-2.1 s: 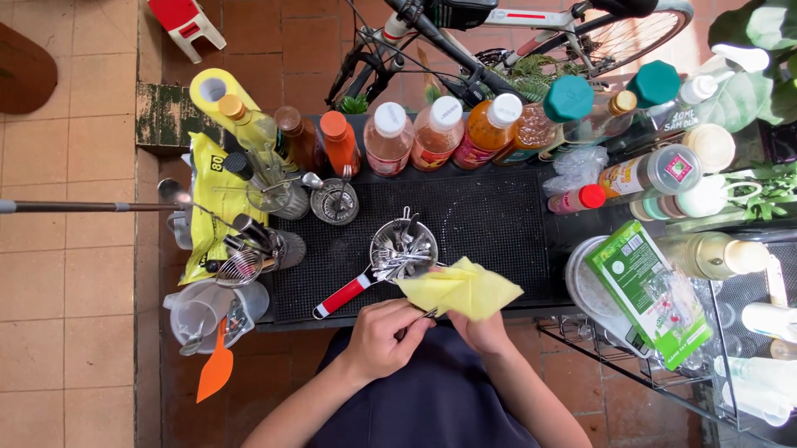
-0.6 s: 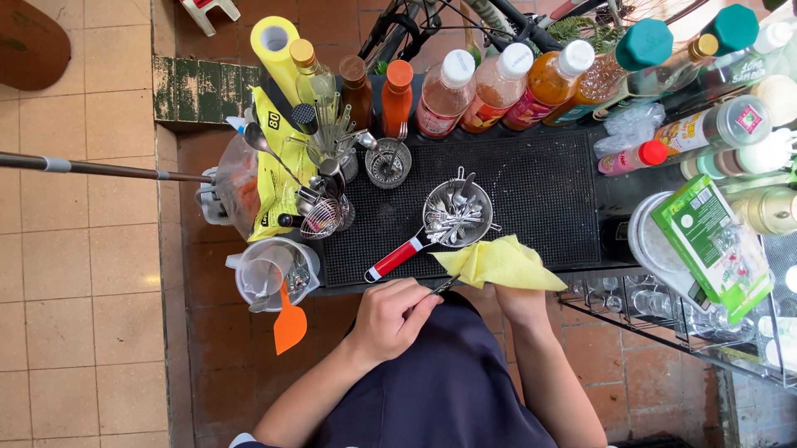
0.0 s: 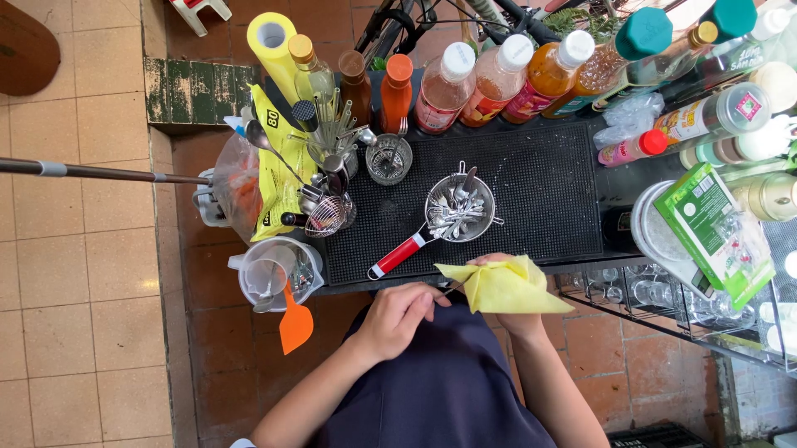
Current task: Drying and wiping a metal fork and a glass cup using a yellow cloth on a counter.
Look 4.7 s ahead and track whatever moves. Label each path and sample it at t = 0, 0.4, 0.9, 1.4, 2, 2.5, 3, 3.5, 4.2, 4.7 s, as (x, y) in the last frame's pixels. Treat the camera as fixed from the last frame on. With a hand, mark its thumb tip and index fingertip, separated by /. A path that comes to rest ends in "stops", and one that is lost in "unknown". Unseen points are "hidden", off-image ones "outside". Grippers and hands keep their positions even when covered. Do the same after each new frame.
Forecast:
yellow cloth: (508, 287) (508, 290) (497, 294) (515, 289) (492, 300) (490, 286) (469, 283) (452, 288) (475, 298) (501, 269)
metal fork: (448, 290) (450, 308) (437, 319) (449, 322) (436, 316) (434, 318) (431, 303) (436, 319) (448, 322) (461, 290)
left hand: (432, 298)/(441, 304) (439, 318)/(445, 332) (435, 331)/(437, 348) (428, 340)/(432, 360) (420, 337)/(427, 359) (418, 336)/(427, 360) (421, 325)/(425, 344) (426, 334)/(428, 348) (436, 333)/(434, 340) (445, 307)/(444, 321)
right hand: (485, 279)/(484, 260) (479, 286)/(478, 271) (477, 291)/(461, 278) (514, 277)/(484, 252) (470, 285)/(491, 273) (484, 265)/(483, 260) (510, 304)/(485, 263) (465, 284)/(464, 268) (478, 289)/(481, 285) (539, 273)/(519, 251)

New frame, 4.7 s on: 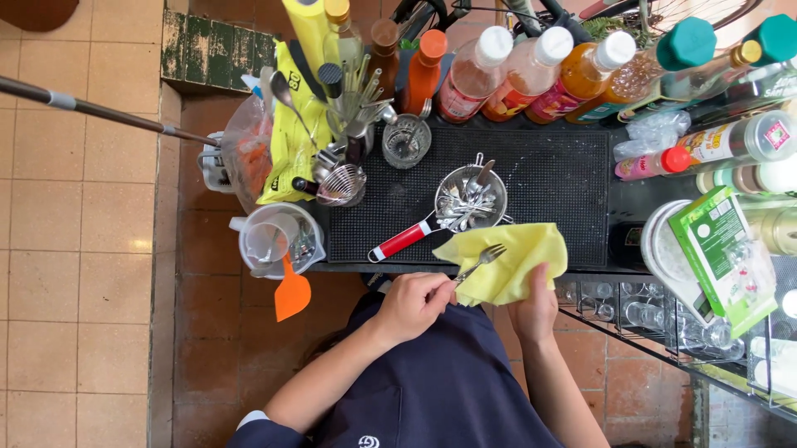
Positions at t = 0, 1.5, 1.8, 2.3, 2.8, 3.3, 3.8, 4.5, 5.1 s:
yellow cloth: (511, 259) (569, 220) (566, 225) (561, 225) (570, 214) (579, 207) (550, 224) (562, 223) (561, 209)
metal fork: (472, 269) (567, 236) (553, 230) (547, 235) (557, 226) (536, 203) (549, 218) (559, 226) (553, 213)
left hand: (453, 283)/(449, 298) (564, 250)/(549, 255) (552, 241)/(545, 241) (552, 240)/(543, 241) (556, 235)/(542, 243) (540, 222)/(539, 228) (549, 229)/(548, 233) (557, 235)/(545, 237) (549, 228)/(546, 239)
right hand: (549, 267)/(531, 244) (578, 212)/(570, 211) (569, 220)/(565, 212) (559, 219)/(555, 212) (579, 199)/(570, 202) (619, 205)/(580, 188) (555, 219)/(543, 217) (567, 208)/(560, 200) (581, 199)/(571, 181)

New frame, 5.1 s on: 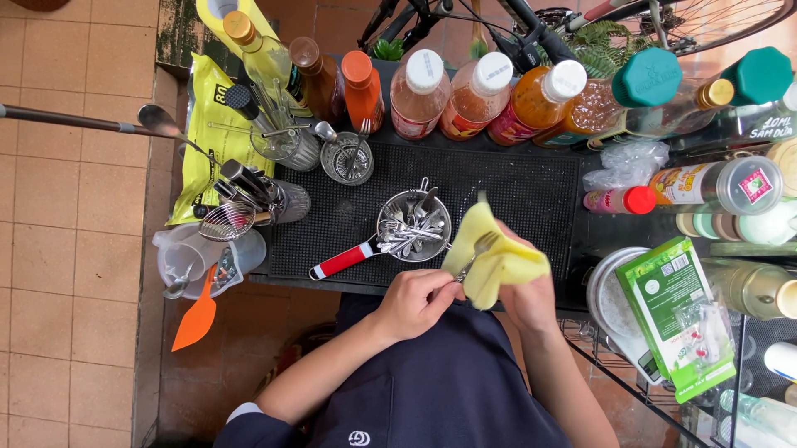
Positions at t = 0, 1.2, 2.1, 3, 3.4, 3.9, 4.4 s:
yellow cloth: (491, 258) (476, 261) (476, 271) (423, 323) (416, 328) (420, 332) (460, 270)
metal fork: (467, 268) hidden (455, 257) (415, 272) (399, 278) (417, 274) (433, 269)
left hand: (457, 286)/(457, 295) (456, 290)/(449, 291) (441, 277)/(443, 284) (408, 260)/(396, 268) (391, 251)/(383, 258) (416, 267)/(402, 275) (429, 291)/(418, 282)
right hand: (512, 250)/(507, 226) (485, 254)/(475, 248) (483, 289)/(480, 270) (421, 289)/(421, 271) (414, 296)/(403, 297) (416, 293)/(408, 296) (455, 259)/(447, 244)

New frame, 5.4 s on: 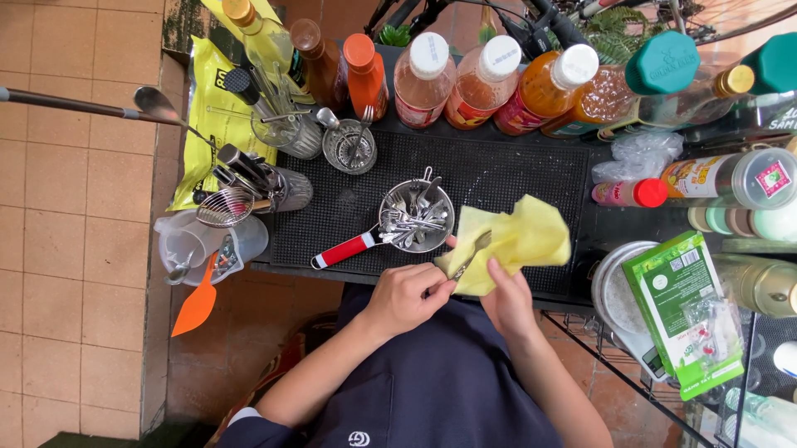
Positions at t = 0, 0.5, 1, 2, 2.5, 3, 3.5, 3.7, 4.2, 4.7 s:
yellow cloth: (513, 240) (498, 243) (492, 249) (487, 235) (494, 233) (476, 245) (511, 229) (495, 263) (509, 245) (503, 235)
metal fork: (466, 263) (473, 286) (469, 289) (453, 264) (451, 263) (453, 264) (456, 266) (446, 269) (444, 273) (426, 264)
left hand: (452, 285)/(439, 289) (470, 294)/(456, 298) (467, 301)/(466, 308) (451, 273)/(448, 270) (449, 269)/(446, 270) (451, 281)/(445, 281) (446, 274)/(442, 274) (441, 269)/(441, 269) (429, 265)/(434, 266) (399, 272)/(415, 279)
right hand: (496, 257)/(471, 230) (494, 256)/(489, 236) (486, 265)/(477, 244) (477, 242)/(478, 230) (483, 246)/(484, 230) (482, 246)/(479, 237) (500, 245)/(488, 241) (484, 260)/(488, 246) (484, 262)/(477, 249) (476, 264)/(457, 266)

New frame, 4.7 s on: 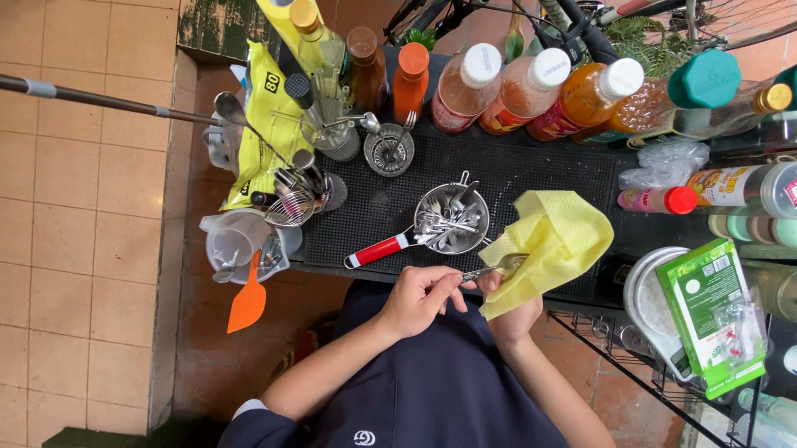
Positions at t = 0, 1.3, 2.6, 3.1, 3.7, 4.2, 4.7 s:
yellow cloth: (550, 244) (588, 257) (533, 216) (508, 237) (492, 260) (439, 272) (451, 285)
metal fork: (483, 270) (424, 246) hidden hidden hidden hidden hidden
small metal fork: (402, 134) (402, 134) (401, 141) (470, 213) (450, 286) (423, 303) (395, 320)
left hand: (458, 277)/(471, 285) (421, 255)/(420, 265) (416, 150)/(413, 143) (470, 214)/(477, 203) (450, 303)/(447, 296) (408, 330)/(406, 317) (376, 332)/(376, 324)
right hand: (522, 271)/(504, 273) (542, 264)/(523, 254) (520, 255)/(518, 236) (525, 246)/(525, 207) (468, 287)/(495, 225) (448, 290)/(448, 282) (450, 294)/(456, 287)

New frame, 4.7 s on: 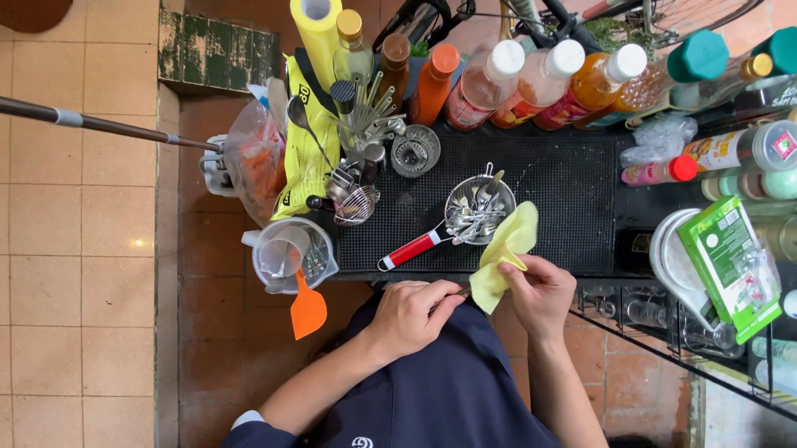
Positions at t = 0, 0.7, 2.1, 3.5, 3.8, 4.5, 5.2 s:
yellow cloth: (503, 255) (461, 260) (577, 203) (571, 182) (576, 176) (576, 200) (573, 190)
small metal fork: (462, 292) (454, 278) (602, 211) (551, 221) (552, 225) (564, 236) (564, 239)
left hand: (460, 298)/(456, 292) (444, 299)/(440, 291) (586, 240)/(581, 234) (541, 230)/(541, 229) (541, 238)/(543, 233) (550, 251)/(544, 244) (552, 243)/(557, 248)
right hand: (504, 262)/(508, 256) (473, 279)/(462, 267) (571, 231)/(556, 226) (567, 199)/(566, 193) (568, 201)/(559, 193) (594, 206)/(570, 206) (579, 227)/(559, 223)

